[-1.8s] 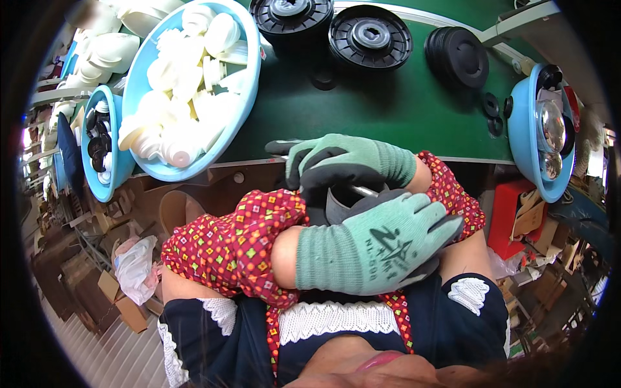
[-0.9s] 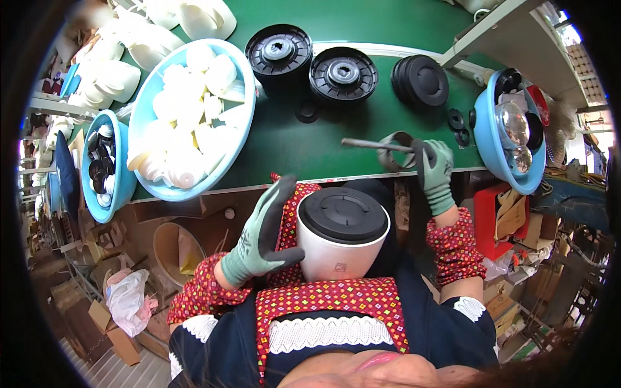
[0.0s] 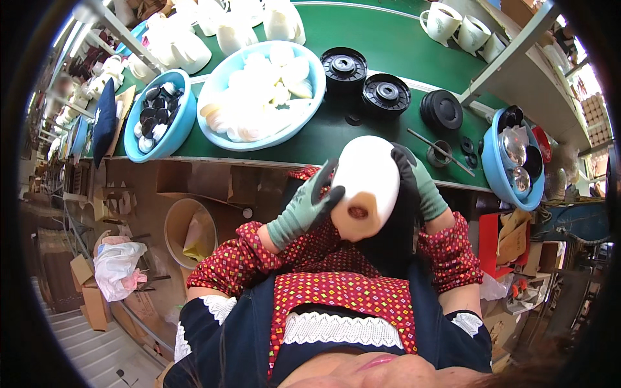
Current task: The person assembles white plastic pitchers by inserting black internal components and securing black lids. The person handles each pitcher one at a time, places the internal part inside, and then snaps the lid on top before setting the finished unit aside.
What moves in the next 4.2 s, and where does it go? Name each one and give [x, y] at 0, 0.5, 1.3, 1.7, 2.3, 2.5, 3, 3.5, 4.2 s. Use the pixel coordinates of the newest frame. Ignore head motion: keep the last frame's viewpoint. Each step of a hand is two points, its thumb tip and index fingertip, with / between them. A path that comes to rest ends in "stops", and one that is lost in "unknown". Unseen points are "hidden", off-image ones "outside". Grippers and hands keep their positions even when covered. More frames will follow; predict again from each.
white plastic pitcher: [365, 187] [354, 145] [355, 148] [354, 144] [352, 150] [352, 152] [351, 135] [355, 123] [359, 139]
left hand: [340, 190]/[333, 162] [357, 158]/[317, 122] [361, 127]/[353, 118] [345, 126]/[332, 121] [353, 131]/[358, 117] [356, 131]/[361, 115] [370, 185]/[334, 130] [363, 171]/[363, 147] [375, 168]/[354, 120]
right hand: [390, 154]/[386, 147] [366, 150]/[368, 143] [358, 128]/[370, 118] [362, 98]/[366, 83] [361, 130]/[373, 122] [362, 129]/[373, 124] [368, 160]/[374, 137] [252, 137]/[245, 108] [380, 152]/[393, 111]

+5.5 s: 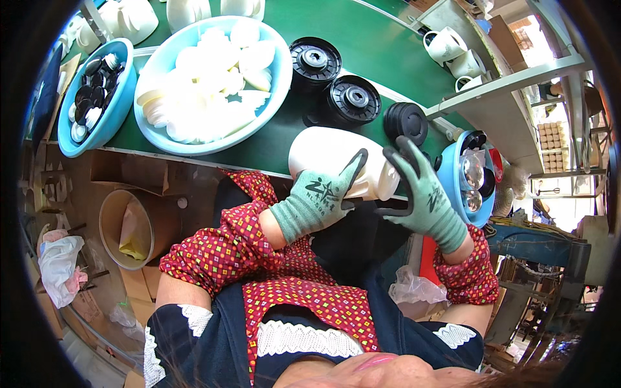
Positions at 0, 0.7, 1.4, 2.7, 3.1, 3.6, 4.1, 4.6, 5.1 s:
white plastic pitcher: [338, 163] [340, 159] [337, 167] [287, 11] stops
white plastic pitcher: [471, 84] [471, 84] [471, 84] [471, 84] [471, 84] [467, 88] [453, 79] [396, 52] [314, 192]
white screw lid: [388, 177] [391, 165] [391, 152] outside stops
left hand: [355, 201]/[363, 150] [361, 202]/[360, 150] [380, 230]/[371, 177] [281, 167]/[281, 150] unknown
right hand: [387, 208]/[390, 148] [372, 176]/[392, 134] [365, 148]/[381, 125] outside [439, 55]/[459, 61] [459, 79]/[472, 84] [452, 74]/[463, 75] [437, 92]/[438, 64] [365, 268]/[364, 236]

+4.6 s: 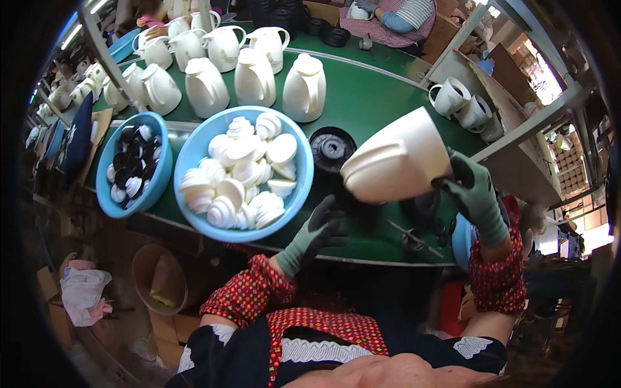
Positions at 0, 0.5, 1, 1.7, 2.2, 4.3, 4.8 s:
white plastic pitcher: [398, 158] [334, 278] [300, 270] [285, 259] [321, 303] [312, 320] [312, 349]
black round pitcher base: [371, 182] [371, 182] [371, 182] [350, 275] hidden [362, 302] [382, 309]
left hand: [336, 221]/[331, 200] [306, 267]/[319, 258] [280, 261]/[288, 248] [286, 268]/[295, 252] [283, 306]/[295, 290] [270, 297]/[268, 284] [273, 300]/[275, 293]
right hand: [438, 183]/[440, 153] [371, 335]/[368, 315] [386, 187]/[398, 177] [362, 270]/[365, 253] [357, 292]/[338, 277] [370, 291]/[345, 273] [380, 298]/[352, 268]

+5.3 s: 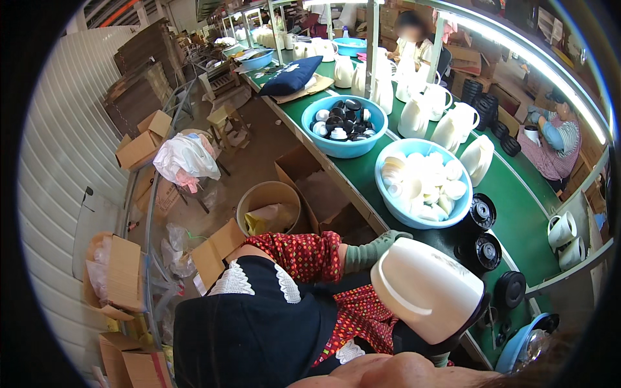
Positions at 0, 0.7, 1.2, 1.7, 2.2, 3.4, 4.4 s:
white plastic pitcher: [427, 289] [424, 297] [403, 281] [422, 286] [413, 286] [423, 292] [423, 292]
black round pitcher base: [475, 312] [462, 329] [439, 302] [457, 317] [438, 293] hidden hidden
left hand: [413, 254]/[415, 250] [413, 262]/[422, 249] [402, 291]/[416, 290] [407, 254]/[410, 245] [414, 268]/[427, 249] [398, 306]/[424, 295] [404, 312]/[450, 300]
right hand: [462, 300]/[460, 277] [461, 316]/[470, 290] [404, 349]/[442, 291] [447, 305]/[459, 287] [433, 307]/[454, 281] [409, 311]/[423, 288] [459, 274]/[435, 265]

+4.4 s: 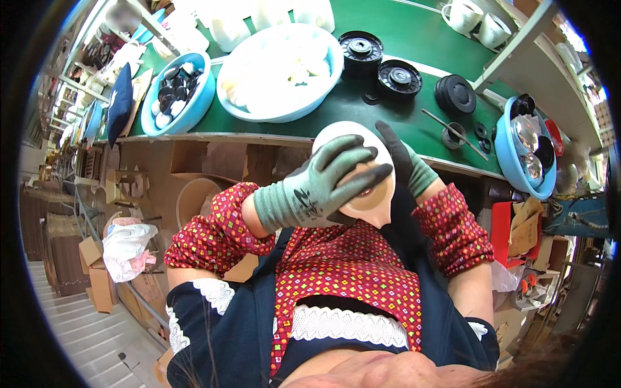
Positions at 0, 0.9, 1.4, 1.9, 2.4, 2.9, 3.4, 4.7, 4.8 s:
white plastic pitcher: [355, 173] [380, 193] [386, 159] [382, 152] [380, 168] [377, 176] [375, 188] [377, 150] [380, 132]
metal socket wrench with bar handle: [454, 135] [450, 139] [420, 134] [391, 136] [383, 144] [384, 151] [387, 158] [450, 133] [450, 133]
black round pitcher base: hidden [386, 159] [388, 140] [370, 140] [381, 155] [377, 160] [370, 164] hidden hidden
left hand: [353, 210]/[383, 168] [377, 196]/[387, 157] [370, 159]/[362, 96] [405, 155]/[418, 143] [337, 118]/[348, 123] [356, 123]/[358, 113] [375, 139]/[377, 134] [359, 163]/[342, 121] [365, 167]/[343, 112]
right hand: [380, 122]/[348, 134] [459, 145]/[468, 139] [431, 119]/[424, 122] [388, 133]/[375, 139] [402, 153]/[393, 128] [405, 162]/[395, 131] [393, 169]/[397, 134] [394, 138]/[392, 124] [388, 138]/[382, 124]

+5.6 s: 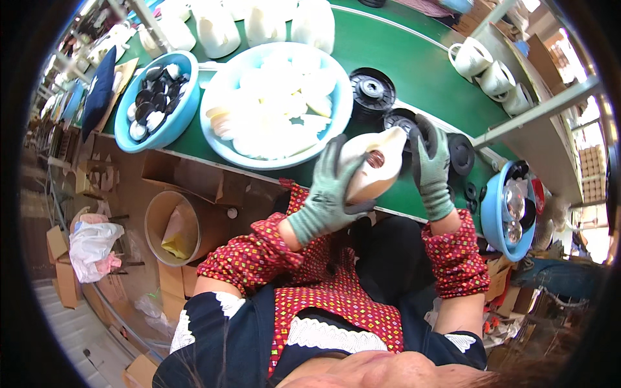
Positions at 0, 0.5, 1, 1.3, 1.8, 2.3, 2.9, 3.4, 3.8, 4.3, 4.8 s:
white plastic pitcher: [373, 165] [347, 169] [388, 164] [376, 161] [380, 170] [388, 172] stops
white screw lid: [314, 5] [314, 5] [326, 103] [429, 132] [404, 177] [430, 183] [438, 184] [439, 185] [440, 184] [440, 186] [438, 201]
left hand: [370, 205]/[363, 154] [396, 179]/[407, 163] [390, 187]/[397, 159] [369, 193]/[355, 130] [382, 208]/[375, 153] [404, 211]/[406, 156] [404, 211]/[406, 157] [402, 210]/[407, 159] [408, 210]/[412, 159] [409, 214]/[416, 164] [401, 217]/[417, 171]
right hand: [410, 133]/[415, 120] [287, 148]/[297, 120] [310, 127]/[320, 93] [417, 148]/[426, 105] [396, 196]/[404, 144] [421, 197]/[429, 151] [435, 202]/[428, 157] [441, 201]/[420, 176] [426, 196]/[442, 157] [425, 193]/[443, 159] [436, 221]/[420, 197]

